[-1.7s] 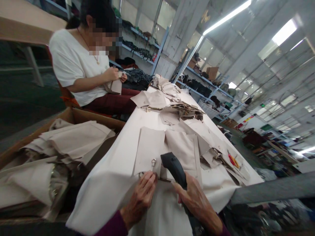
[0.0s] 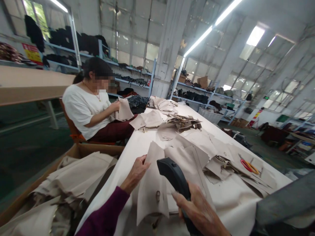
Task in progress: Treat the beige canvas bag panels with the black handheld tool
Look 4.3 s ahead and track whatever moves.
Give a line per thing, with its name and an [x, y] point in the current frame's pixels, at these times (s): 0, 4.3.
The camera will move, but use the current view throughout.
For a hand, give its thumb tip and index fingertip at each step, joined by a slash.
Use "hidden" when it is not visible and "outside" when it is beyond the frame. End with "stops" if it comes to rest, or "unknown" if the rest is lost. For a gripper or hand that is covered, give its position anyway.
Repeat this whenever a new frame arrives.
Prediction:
beige canvas bag panel: [171, 177] [185, 172]
left hand: [153, 162]/[156, 160] [167, 166]/[166, 158]

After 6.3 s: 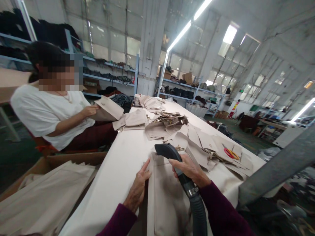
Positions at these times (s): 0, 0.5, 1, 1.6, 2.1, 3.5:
black handheld tool with hose: [171, 156] [167, 153] [185, 191] outside outside [213, 209]
beige canvas bag panel: hidden [162, 202] [158, 185] [166, 187] [163, 186] outside
right hand: [169, 158]/[173, 166] [165, 159]/[170, 166] [189, 210]/[198, 227] outside outside [218, 231]/outside

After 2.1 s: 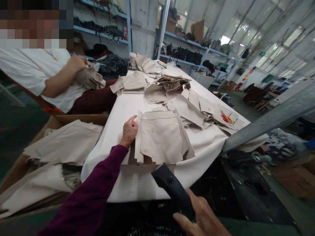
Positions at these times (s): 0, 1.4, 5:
black handheld tool with hose: [172, 187] [201, 144] hidden
beige canvas bag panel: [161, 137] [169, 173] [148, 133]
left hand: [137, 123]/[137, 116] [172, 141]/[173, 139] [127, 132]/[127, 128]
right hand: [180, 219]/[176, 201] [201, 155]/[201, 162] unknown

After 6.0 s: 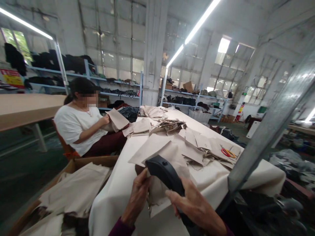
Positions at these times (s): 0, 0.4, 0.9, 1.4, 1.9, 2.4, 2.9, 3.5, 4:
black handheld tool with hose: [173, 182] [163, 178] [179, 172] [192, 201] [199, 187] [171, 203] [185, 193] [199, 184] [185, 173]
beige canvas bag panel: [162, 165] [166, 175] [160, 189] [165, 186] [162, 154] [159, 170] [159, 171] [162, 175] [160, 174]
left hand: [154, 176]/[155, 164] [151, 176]/[152, 163] [147, 176]/[154, 166] [161, 187]/[169, 178] [142, 155]/[146, 142] [139, 167]/[138, 159] [140, 171]/[137, 163] [151, 158]/[149, 155] [154, 158]/[159, 155]

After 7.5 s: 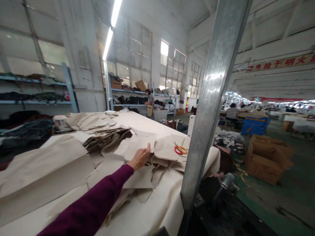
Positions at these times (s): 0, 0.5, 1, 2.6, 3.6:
beige canvas bag panel: [143, 147] [114, 207] outside outside outside
left hand: [144, 155]/[150, 148] [46, 226]/[66, 205] outside unknown

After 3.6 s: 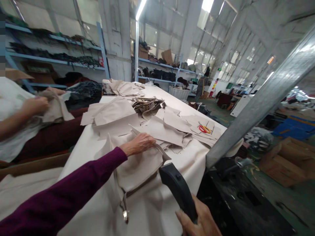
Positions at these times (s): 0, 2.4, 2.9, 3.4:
black handheld tool with hose: [178, 187] [156, 167] [181, 167] hidden
beige canvas bag panel: [135, 164] hidden hidden [110, 169]
right hand: [177, 209]/[180, 208] [157, 184]/[161, 186] [179, 178]/[182, 187] unknown

